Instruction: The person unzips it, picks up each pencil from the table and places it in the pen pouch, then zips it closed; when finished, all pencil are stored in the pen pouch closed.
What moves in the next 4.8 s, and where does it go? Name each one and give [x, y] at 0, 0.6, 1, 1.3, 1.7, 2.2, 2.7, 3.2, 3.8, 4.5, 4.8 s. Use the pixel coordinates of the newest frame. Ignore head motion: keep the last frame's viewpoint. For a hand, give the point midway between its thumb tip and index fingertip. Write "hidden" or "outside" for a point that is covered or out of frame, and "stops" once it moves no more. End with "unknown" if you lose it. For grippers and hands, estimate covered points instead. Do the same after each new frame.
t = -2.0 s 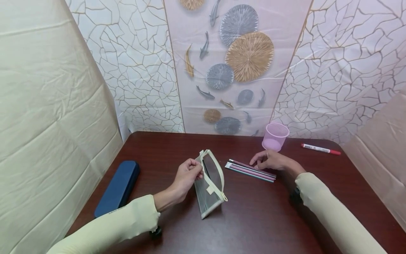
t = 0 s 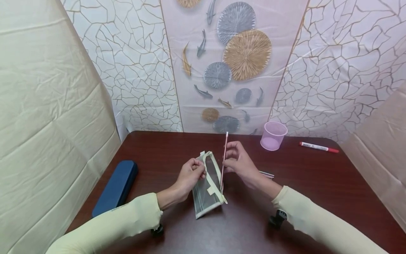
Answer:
red striped pencil: [224, 162] [218, 172] [215, 176] [213, 177] hidden hidden hidden hidden hidden hidden hidden
right hand: [228, 155] [222, 168] [218, 171] [217, 172] [218, 171] [241, 157] [252, 153] [254, 164] stops

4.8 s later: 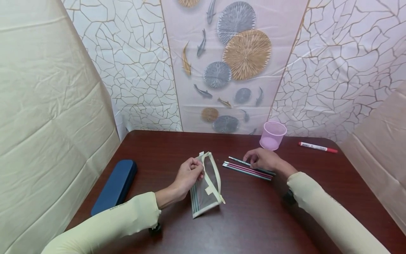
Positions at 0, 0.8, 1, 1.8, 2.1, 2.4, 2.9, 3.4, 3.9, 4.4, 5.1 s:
teal striped pencil: [251, 165] [237, 158] [232, 156] [219, 166] [216, 172] [215, 175] [215, 177] [215, 176] [215, 177] [213, 178] [211, 176]
right hand: [252, 164] [237, 153] [232, 151] [223, 160] [220, 167] [219, 171] [219, 174] [218, 173] [219, 168] [218, 170] [239, 156]

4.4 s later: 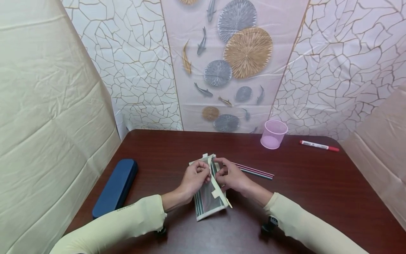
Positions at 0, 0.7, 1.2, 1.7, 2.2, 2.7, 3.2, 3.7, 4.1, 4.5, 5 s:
red striped pencil: [250, 168] [250, 168] [250, 168] [249, 167] [248, 164] [235, 152] [222, 159] [218, 170] [219, 170] [217, 173] [216, 177]
left hand: [213, 170] [204, 165] [203, 165] [202, 165] [204, 165] [205, 164] [206, 164] [210, 165] [211, 166] [211, 166] [213, 168]
right hand: [219, 169] [240, 155] [252, 164] [252, 166] [250, 164] [238, 151] [227, 156] [222, 166] [224, 167] [221, 171] [220, 175]

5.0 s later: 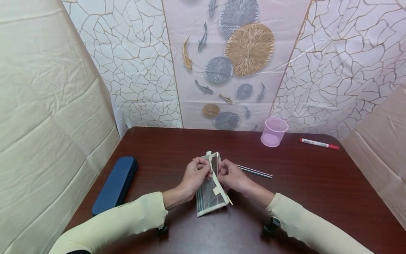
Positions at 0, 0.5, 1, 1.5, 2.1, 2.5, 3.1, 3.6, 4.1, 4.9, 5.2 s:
red striped pencil: [249, 169] [249, 169] [249, 169] [249, 169] [249, 169] [249, 169] [246, 171] [249, 165] [247, 162] [223, 162] [225, 169]
right hand: [221, 174] [222, 174] [222, 176] [223, 168] [248, 157] [250, 163] [249, 165] [250, 161] [247, 160] [233, 152] [230, 156]

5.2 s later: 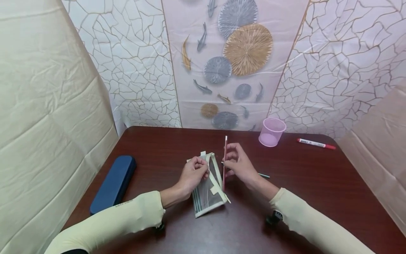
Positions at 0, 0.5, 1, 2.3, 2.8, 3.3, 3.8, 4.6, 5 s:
red striped pencil: [225, 164] [216, 174] [213, 176] hidden hidden hidden hidden hidden hidden
teal striped pencil: [263, 175] [263, 175] [263, 175] [263, 175] [242, 173] [247, 173] [248, 174] [228, 168] [219, 170]
right hand: [228, 155] [221, 166] [217, 170] [245, 157] [246, 164] [247, 165] [246, 165] [232, 155] [224, 163]

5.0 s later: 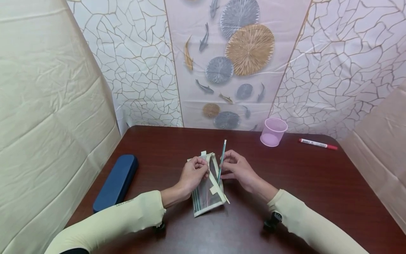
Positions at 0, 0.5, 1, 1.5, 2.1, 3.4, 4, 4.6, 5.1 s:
mesh zipper pen pouch: [207, 185] [208, 185] [209, 185] [212, 185] [211, 184] [208, 177] [207, 177] [204, 176] [210, 177]
teal striped pencil: [221, 164] [217, 174] hidden hidden hidden hidden hidden hidden hidden
left hand: [211, 166] [211, 165] [214, 166] [215, 165] [214, 164] [225, 196] [220, 196] [216, 196] [216, 196]
right hand: [225, 162] [221, 169] [218, 173] [220, 169] [232, 198] [228, 202] [231, 195] [230, 199] [240, 181]

